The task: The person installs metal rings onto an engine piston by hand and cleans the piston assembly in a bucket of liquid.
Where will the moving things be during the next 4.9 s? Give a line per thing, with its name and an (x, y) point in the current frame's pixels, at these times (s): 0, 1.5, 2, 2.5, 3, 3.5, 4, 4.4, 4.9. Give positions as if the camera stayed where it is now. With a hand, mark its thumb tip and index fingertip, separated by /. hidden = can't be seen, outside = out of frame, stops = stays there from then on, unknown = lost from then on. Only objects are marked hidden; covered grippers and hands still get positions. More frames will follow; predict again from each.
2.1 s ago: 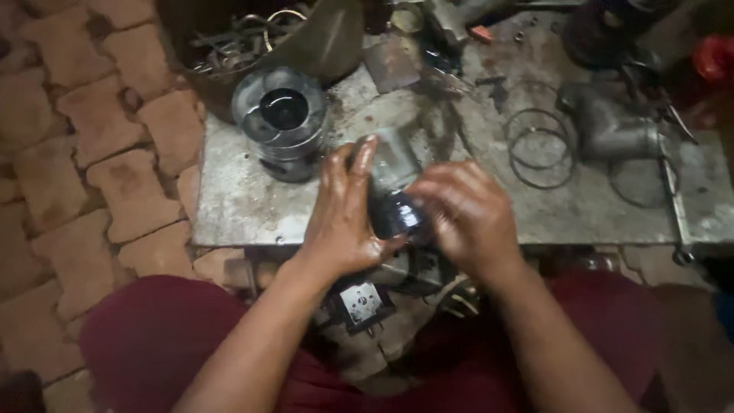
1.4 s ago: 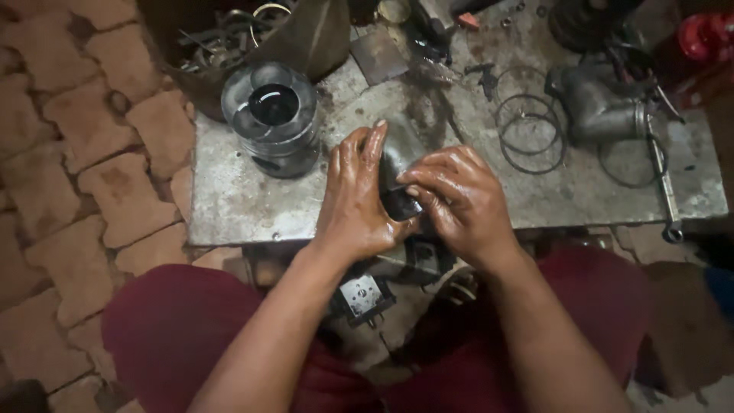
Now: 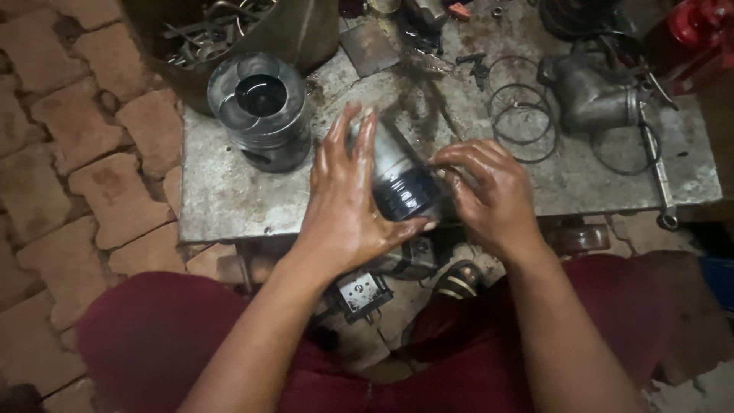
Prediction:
oily metal piston with dark ring grooves: (397, 170) (381, 167) (387, 171) (389, 176) (389, 171) (388, 173) (387, 174) (389, 168) (390, 164)
small dark piece of sandpaper: (443, 190) hidden (430, 193) (447, 190) (422, 204) (431, 202) (429, 199) (449, 186) (434, 204)
left hand: (425, 235)/(364, 110) (414, 223)/(354, 104) (423, 234)/(351, 109) (427, 243)/(349, 116) (408, 232)/(361, 114) (412, 232)/(355, 117) (409, 223)/(352, 111) (413, 219)/(352, 109) (410, 224)/(355, 108)
right hand: (445, 173)/(441, 155) (422, 202)/(399, 187) (428, 178)/(408, 167) (447, 176)/(437, 162) (420, 188)/(401, 178) (434, 184)/(417, 173) (435, 185)/(412, 170) (450, 167)/(440, 156) (451, 190)/(430, 181)

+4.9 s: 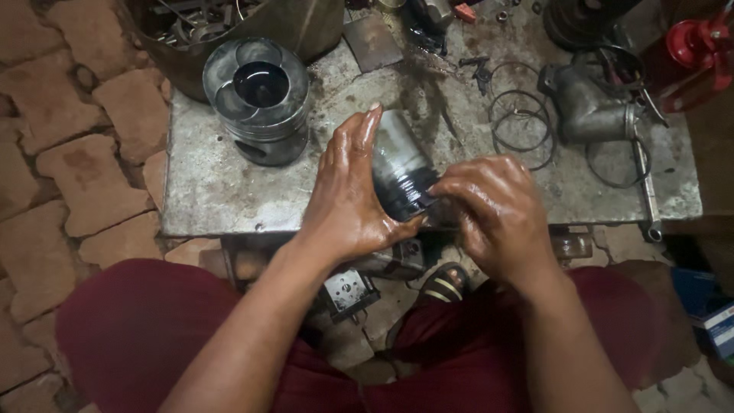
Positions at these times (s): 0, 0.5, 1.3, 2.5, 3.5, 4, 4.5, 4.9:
small dark piece of sandpaper: (443, 209) (446, 210) (428, 220) hidden (439, 208) (457, 193) (422, 232) (428, 210)
left hand: (415, 227)/(370, 107) (422, 223)/(377, 104) (416, 225)/(375, 103) (421, 217)/(377, 97) (416, 215)/(381, 102) (425, 215)/(370, 102) (409, 229)/(366, 117) (408, 227)/(361, 118)
right hand: (459, 195)/(441, 185) (450, 190)/(436, 187) (468, 215)/(441, 196) (449, 211)/(429, 188) (458, 202)/(437, 182) (471, 196)/(458, 172) (449, 206)/(430, 195) (453, 199)/(430, 181)

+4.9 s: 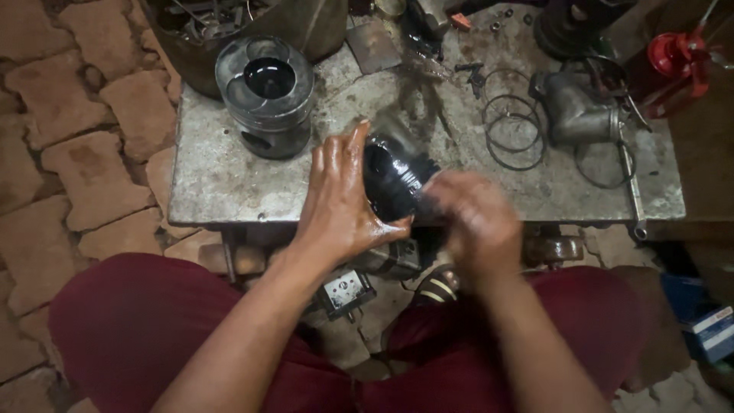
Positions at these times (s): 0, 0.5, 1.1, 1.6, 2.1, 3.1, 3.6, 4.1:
oily metal piston with dark ring grooves: (396, 170) (396, 169) (397, 169) (395, 173) (400, 172) (406, 171) (410, 177) (410, 177)
small dark piece of sandpaper: (427, 210) (428, 204) (425, 218) (423, 229) (437, 195) (465, 152) (443, 162) (431, 173)
left hand: (407, 227)/(362, 119) (409, 227)/(360, 119) (409, 233)/(363, 120) (414, 230)/(365, 119) (409, 226)/(366, 119) (422, 215)/(410, 142) (441, 190)/(425, 155) (420, 179)/(416, 158)
right hand: (451, 199)/(429, 181) (451, 202)/(431, 173) (419, 216)/(414, 208) (439, 190)/(426, 181) (451, 179)/(433, 170) (491, 143)/(489, 137) (455, 153)/(448, 155) (443, 163)/(442, 160)

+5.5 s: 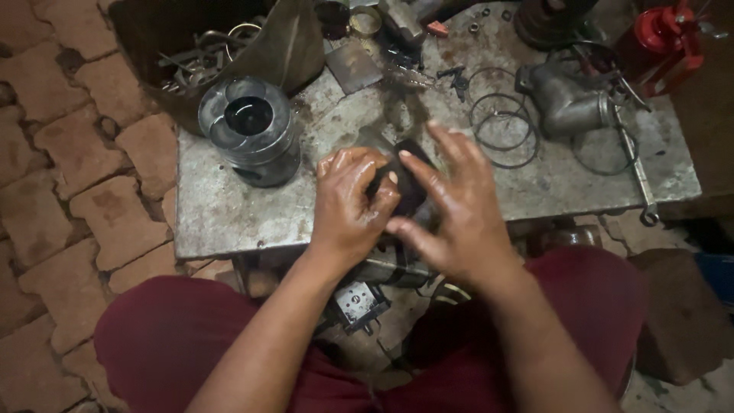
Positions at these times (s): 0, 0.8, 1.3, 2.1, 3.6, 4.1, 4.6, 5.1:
oily metal piston with dark ring grooves: (398, 184) (395, 183) (391, 179) (387, 180) (381, 178) stops
left hand: (394, 184)/(389, 163) (395, 181)/(389, 161) (415, 220)/(358, 131) (392, 219)/(354, 130) (408, 230)/(339, 129) (411, 242)/(325, 144) (402, 244)/(325, 142) (403, 232)/(329, 135)
right hand: (398, 214)/(411, 156) (395, 210)/(406, 147) (428, 178)/(424, 141) (402, 205)/(395, 181) (421, 209)/(419, 185) (416, 216)/(424, 188) (420, 199)/(410, 173) (417, 193)/(402, 169)

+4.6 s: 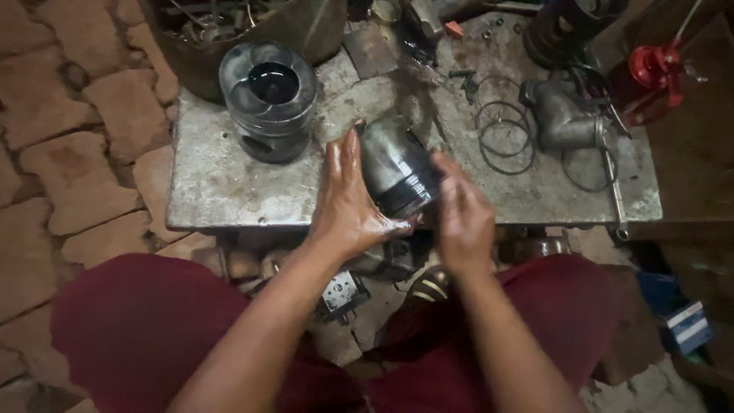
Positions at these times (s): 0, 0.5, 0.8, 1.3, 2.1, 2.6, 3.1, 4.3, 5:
oily metal piston with dark ring grooves: (396, 168) (394, 166) (395, 166) (395, 161) (397, 162) (390, 157) (395, 150) (392, 162) (386, 165)
small dark piece of sandpaper: (427, 170) (422, 163) (436, 186) (424, 161) hidden hidden hidden hidden (418, 202)
left hand: (410, 233)/(345, 125) (414, 221)/(352, 119) (420, 215)/(351, 118) (412, 218)/(355, 116) (407, 212)/(359, 109) (412, 205)/(355, 112) (408, 210)/(345, 125) (401, 204)/(357, 116) (407, 208)/(349, 114)
right hand: (436, 188)/(429, 163) (438, 182)/(424, 158) (455, 176)/(441, 160) (441, 176)/(429, 161) (421, 191)/(412, 180) (425, 180)/(416, 170) (432, 168)/(419, 160) (420, 192)/(412, 180) (425, 194)/(419, 186)

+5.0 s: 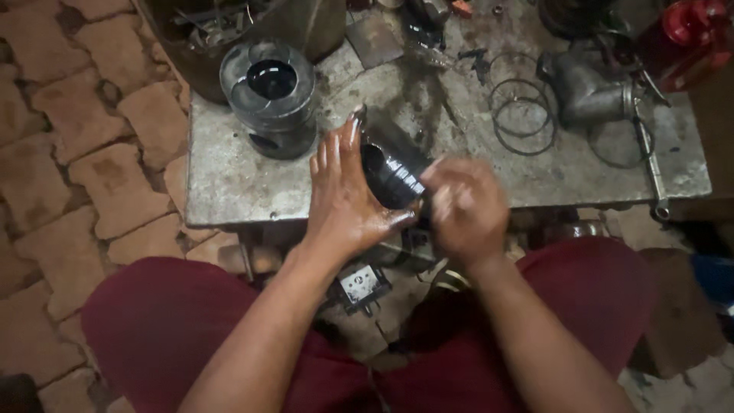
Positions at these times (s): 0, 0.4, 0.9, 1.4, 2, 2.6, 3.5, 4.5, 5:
oily metal piston with dark ring grooves: (391, 163) (403, 152) (397, 152) (388, 161) (388, 161) (386, 157) (389, 152) (393, 145) (397, 151)
small dark piece of sandpaper: (425, 201) (442, 190) hidden hidden hidden hidden hidden hidden (457, 171)
left hand: (415, 206)/(350, 111) (420, 210)/(347, 113) (405, 204)/(355, 108) (387, 199)/(341, 111) (403, 219)/(341, 117) (392, 209)/(345, 110) (406, 208)/(357, 111) stops
right hand: (433, 193)/(425, 184) (445, 184)/(442, 161) (416, 209)/(402, 191) (424, 199)/(418, 180) (431, 185)/(420, 171) (394, 202)/(383, 192) (402, 192)/(395, 182) (435, 170)/(425, 157) (473, 147)/(461, 141)

